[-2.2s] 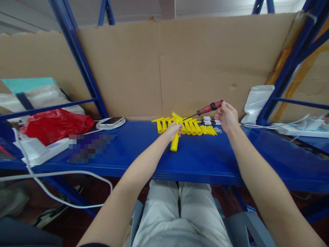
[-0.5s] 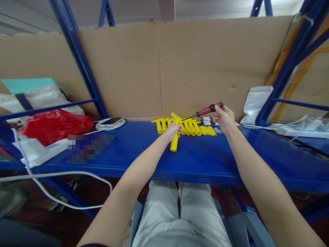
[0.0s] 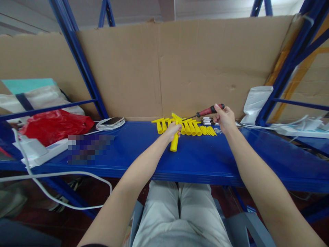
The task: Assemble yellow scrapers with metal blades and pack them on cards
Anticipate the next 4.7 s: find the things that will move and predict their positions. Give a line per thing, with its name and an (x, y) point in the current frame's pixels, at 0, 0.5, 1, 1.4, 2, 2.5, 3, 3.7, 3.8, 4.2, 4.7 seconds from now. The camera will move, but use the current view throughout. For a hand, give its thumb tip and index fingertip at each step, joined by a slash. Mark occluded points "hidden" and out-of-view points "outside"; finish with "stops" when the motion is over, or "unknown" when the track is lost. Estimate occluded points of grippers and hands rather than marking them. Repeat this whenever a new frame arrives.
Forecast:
red and black screwdriver: (205, 113) (205, 111) (206, 112) (205, 111) (206, 112) (205, 110) (206, 111) (201, 122) (199, 123) (188, 134) (187, 135)
right hand: (214, 103)/(220, 108) (214, 102)/(219, 108) (215, 102)/(220, 109) (214, 103)/(217, 107) (214, 102)/(219, 109) (214, 103)/(216, 107) (215, 102)/(219, 109) (206, 107)/(214, 113) (203, 110)/(209, 115) (195, 132)/(200, 132) (199, 130)/(205, 132)

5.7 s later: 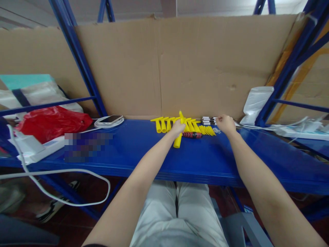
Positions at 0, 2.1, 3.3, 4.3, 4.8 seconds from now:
left hand: (184, 126)/(187, 124) (186, 128)/(188, 119) (191, 129)/(195, 120) (189, 129)/(194, 119) (186, 131)/(196, 121)
right hand: (217, 119)/(216, 120) (217, 129)/(216, 130) (196, 123)/(199, 120) (199, 122)/(199, 121) (198, 120)/(199, 122)

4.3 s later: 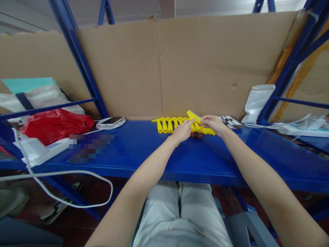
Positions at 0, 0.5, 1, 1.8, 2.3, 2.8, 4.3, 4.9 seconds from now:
yellow plastic scraper: (187, 127) (187, 128) (180, 128) (181, 128) (181, 129) (185, 132) (189, 132) (182, 131)
left hand: (190, 128)/(195, 119) (188, 131)/(197, 121) (183, 125)/(186, 112) (185, 125)/(184, 113) (186, 126)/(184, 113) (190, 128)/(189, 114) (197, 128)/(195, 116) (186, 127)/(182, 117)
right hand: (200, 121)/(200, 120) (199, 120)/(200, 121) (223, 128)/(222, 130) (222, 131)/(219, 131) (221, 130)/(219, 131) (216, 118)/(213, 119) (198, 117)/(201, 114) (194, 139)/(193, 136)

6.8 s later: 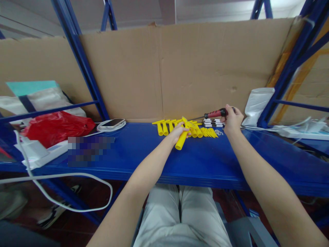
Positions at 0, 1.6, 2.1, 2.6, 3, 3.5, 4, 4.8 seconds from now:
right hand: (227, 102)/(227, 109) (218, 105)/(220, 105) (218, 108)/(219, 106) (218, 106)/(220, 107) (219, 105)/(221, 108) (219, 105)/(220, 109) (222, 102)/(218, 108) (223, 101)/(221, 108)

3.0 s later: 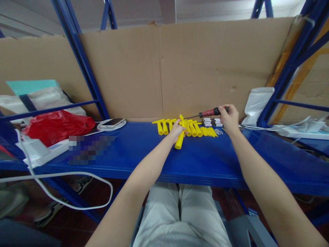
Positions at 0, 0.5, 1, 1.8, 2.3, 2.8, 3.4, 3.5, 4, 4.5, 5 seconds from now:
right hand: (218, 105)/(221, 108) (218, 105)/(220, 108) (221, 102)/(218, 108) (222, 100)/(220, 108) (223, 101)/(225, 110) (222, 102)/(223, 109) (223, 101)/(224, 109) stops

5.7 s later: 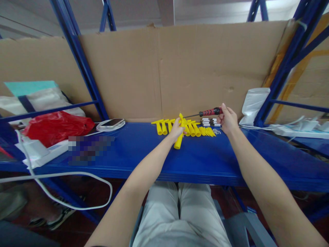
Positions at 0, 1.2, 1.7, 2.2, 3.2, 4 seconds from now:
red and black screwdriver: (207, 113) (203, 121) (195, 129) (191, 136) stops
printed packaging card: hidden hidden hidden (229, 123) (228, 122) (235, 116)
left hand: (185, 128)/(182, 117) (179, 126)/(173, 115) (180, 128)/(178, 118) (183, 132)/(182, 122) stops
right hand: (221, 102)/(221, 108) (212, 107)/(218, 114) (200, 124)/(207, 126) (198, 137)/(205, 138) (227, 124)/(229, 121) (235, 121)/(234, 117)

